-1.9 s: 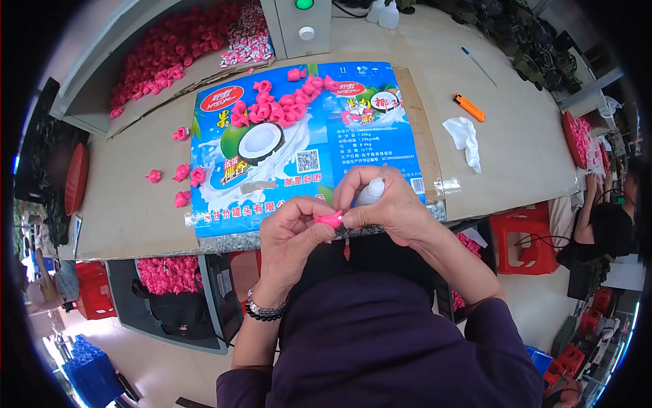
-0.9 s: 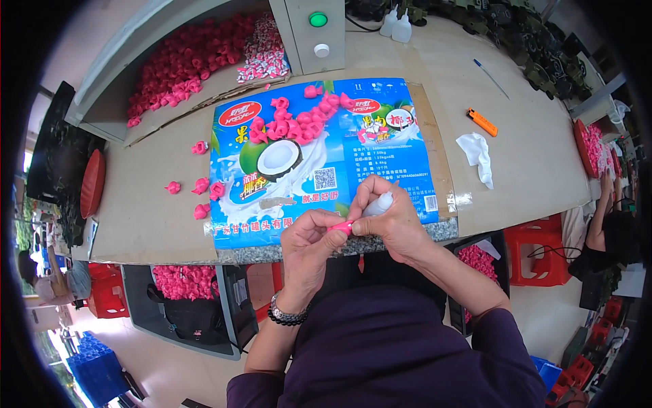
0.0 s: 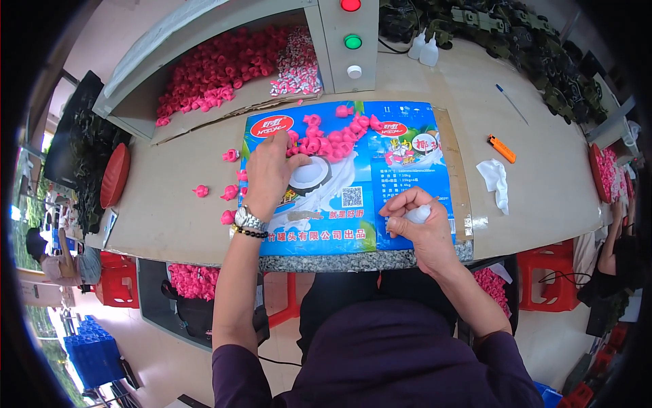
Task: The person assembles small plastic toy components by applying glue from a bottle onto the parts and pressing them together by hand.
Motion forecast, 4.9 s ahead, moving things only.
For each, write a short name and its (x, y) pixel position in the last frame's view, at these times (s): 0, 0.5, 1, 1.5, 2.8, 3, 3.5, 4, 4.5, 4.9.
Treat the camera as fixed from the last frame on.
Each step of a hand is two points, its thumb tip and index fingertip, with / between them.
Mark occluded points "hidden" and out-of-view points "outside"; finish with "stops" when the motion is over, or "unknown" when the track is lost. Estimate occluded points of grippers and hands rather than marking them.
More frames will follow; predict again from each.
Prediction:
small white glue bottle: (418, 214) (386, 199) (374, 198) (363, 201) (373, 203) (373, 205) (374, 206) (410, 142) (354, 141) (378, 194)
pink plastic toy body: (292, 149) (305, 200) (320, 215) (316, 215) (317, 215) (316, 214) (318, 211) (303, 238) (308, 241) (321, 214)
left hand: (305, 156)/(285, 145) (297, 198)/(302, 191) (292, 203)/(323, 211) (287, 200)/(325, 211) (306, 219)/(312, 210) (306, 218)/(310, 209) (313, 216)/(311, 208) (295, 248)/(297, 234) (301, 250)/(306, 235) (315, 217)/(318, 207)
right hand: (387, 221)/(392, 207) (382, 212)/(379, 182) (388, 200)/(387, 187) (378, 208)/(372, 192) (381, 210)/(380, 194) (381, 211)/(380, 196) (383, 211)/(381, 197) (390, 152)/(393, 131) (352, 144)/(359, 137) (340, 202)/(346, 197)

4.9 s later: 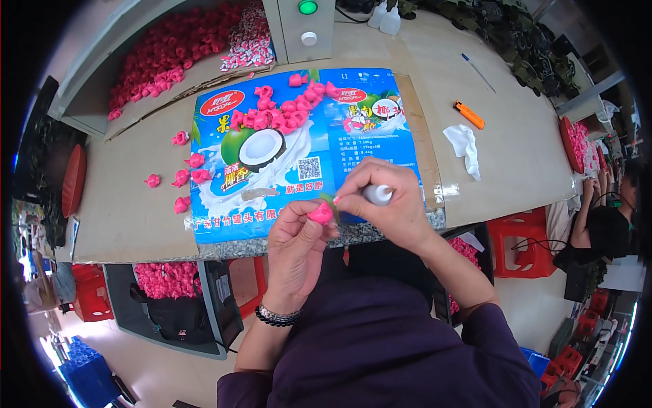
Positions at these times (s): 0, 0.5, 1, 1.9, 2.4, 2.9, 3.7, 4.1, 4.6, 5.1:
small white glue bottle: (378, 194) (377, 217) (370, 192) (367, 187) (356, 181) (363, 184) (357, 192) (350, 198) (352, 199) (357, 196)
pink plastic toy body: (321, 214) (327, 216) (330, 220) (329, 213) (206, 164) (205, 159) (203, 151) stops
pink plastic toy body: hidden hidden hidden hidden (237, 113) (233, 110) (300, 213) (303, 217) (301, 214) (302, 209)
tiny pink and white insert: (335, 200) (333, 208) (338, 217) hidden hidden hidden hidden hidden hidden hidden
left hand: (314, 218)/(318, 208) (323, 219)/(326, 211) (324, 221)/(327, 213) (324, 212)/(324, 207) (221, 167)/(216, 162) (240, 118)/(235, 105) (275, 200)/(305, 217) (277, 198)/(308, 219) (278, 201)/(305, 211) (293, 211)/(301, 205)
right hand: (340, 202)/(346, 197) (338, 220)/(343, 211) (336, 220)/(344, 201) (333, 206)/(346, 185) (325, 193)/(328, 179) (333, 196)/(336, 176) (368, 195)/(365, 186) (360, 202)/(355, 192) (363, 201)/(360, 193) (368, 203)/(365, 189)

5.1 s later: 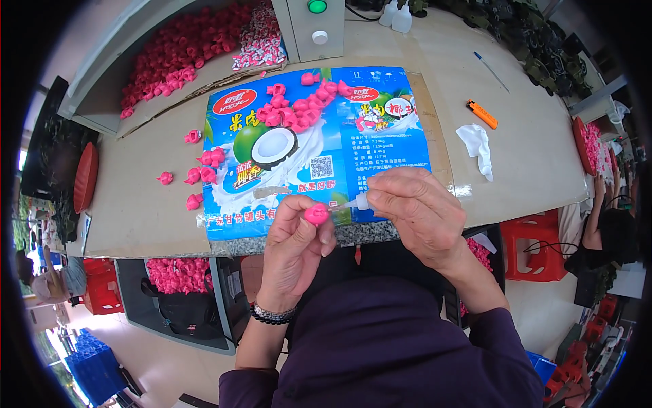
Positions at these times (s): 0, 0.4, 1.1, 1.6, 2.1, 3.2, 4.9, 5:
small white glue bottle: (370, 202) (370, 204) (406, 156) (379, 120) (373, 128) (376, 189) (366, 189) (366, 189)
pink plastic toy body: (316, 214) (314, 212) (312, 213) (324, 218) (323, 213) (341, 220) (332, 220) (332, 219)
tiny pink and white insert: hidden hidden hidden hidden (362, 123) (351, 218) (336, 214) (335, 214)
left hand: (307, 217)/(314, 210) (314, 220)/(308, 209) (312, 219)/(306, 211) (321, 224)/(318, 215) (320, 220)/(319, 209) (338, 223)/(339, 215) (317, 213)/(330, 212) (317, 213)/(330, 212)
right hand: (381, 209)/(378, 195) (379, 209)/(378, 196) (400, 168)/(406, 140) (375, 123)/(378, 118) (379, 128)/(378, 125) (349, 229)/(357, 208) (339, 219)/(346, 199) (338, 219)/(345, 200)

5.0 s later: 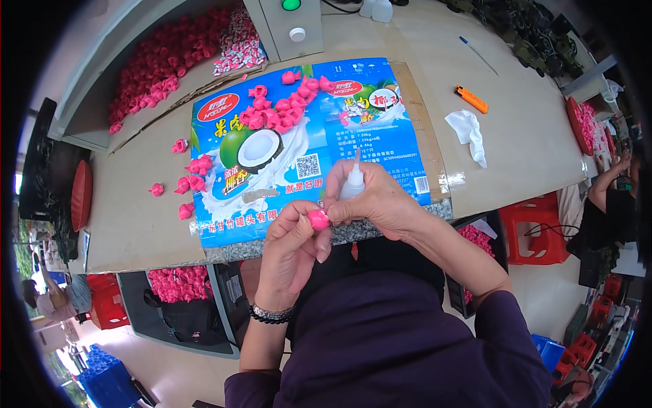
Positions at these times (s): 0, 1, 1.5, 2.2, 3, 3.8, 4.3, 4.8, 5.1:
small white glue bottle: (354, 185) (361, 173) (380, 170) (368, 184) (352, 199) (360, 194) (360, 195) (359, 196) (390, 143)
pink plastic toy body: (318, 219) (194, 163) (175, 172) stops
pink plastic toy body: hidden hidden (281, 126) (308, 209) (309, 225) (309, 211) stops
left hand: (305, 213)/(319, 211) (209, 157)/(200, 148) (283, 134)/(276, 120) (281, 198)/(315, 204) (280, 199)/(317, 225) (305, 213)/(306, 206) stops
right hand: (327, 218)/(333, 197) (333, 193)/(336, 181) (348, 188)/(353, 172) (376, 190)/(374, 170) (365, 202)/(360, 191) (374, 194)/(371, 187) (371, 197)/(370, 187) (371, 201)/(368, 186) (385, 156)/(384, 132)

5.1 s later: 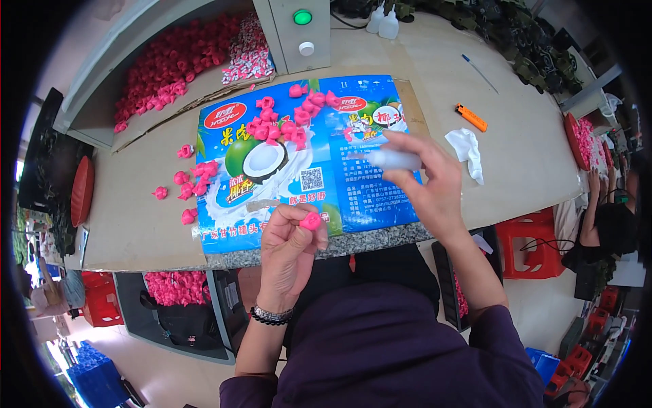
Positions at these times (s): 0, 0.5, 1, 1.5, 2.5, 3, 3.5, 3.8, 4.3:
small white glue bottle: (393, 160) (358, 133) (383, 146) (393, 184) (372, 199) (371, 197) (370, 195) (359, 194) (371, 185)
pink plastic toy body: (311, 221) (317, 225) (315, 222) (321, 221) (334, 229) (339, 227) (336, 223) (303, 212) (204, 199)
tiny pink and white insert: hidden hidden (356, 152) (357, 192) (346, 227) hidden hidden hidden hidden
left hand: (308, 228)/(306, 220) (313, 232)/(314, 222) (311, 226)/(312, 218) (317, 224)/(319, 214) (332, 229)/(335, 221) (336, 227)/(336, 218) (332, 222)/(333, 214) (298, 211)/(297, 207) (303, 154)/(291, 138)
right hand: (389, 173)/(388, 150) (357, 135)/(365, 131) (359, 152)/(357, 146) (357, 195)/(359, 188) (343, 239)/(353, 216) (345, 233)/(353, 208) (342, 225)/(351, 204) (332, 217)/(334, 201) (339, 198)/(342, 192)

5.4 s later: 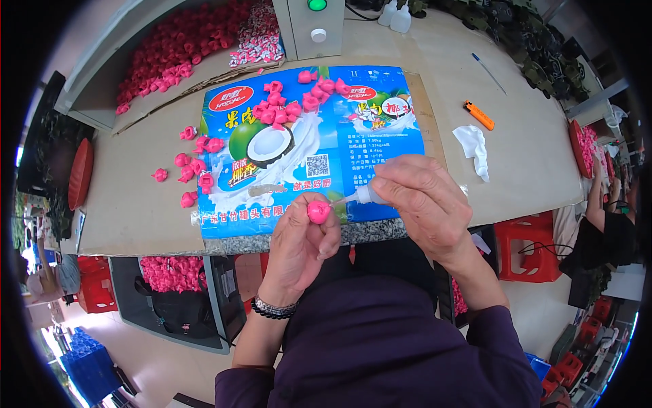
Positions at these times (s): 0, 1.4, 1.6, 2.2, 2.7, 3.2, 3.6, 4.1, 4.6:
small white glue bottle: (371, 194) (371, 194) (371, 194) (371, 197) (393, 120) (365, 131) (382, 192) (381, 203) (376, 188)
pink plastic toy body: (318, 211) (320, 211) (319, 209) (316, 206) (326, 214) (317, 207) (328, 208) (331, 210) (339, 213)
left hand: (292, 200)/(325, 205) (316, 213)/(318, 208) unknown
right hand: (386, 193)/(383, 182) (386, 191)/(385, 182) (386, 192)/(385, 183) (384, 198)/(382, 185) (386, 124)/(388, 106) (362, 129)/(359, 123) (344, 203)/(351, 197) (343, 210)/(352, 203) (341, 211)/(353, 197)

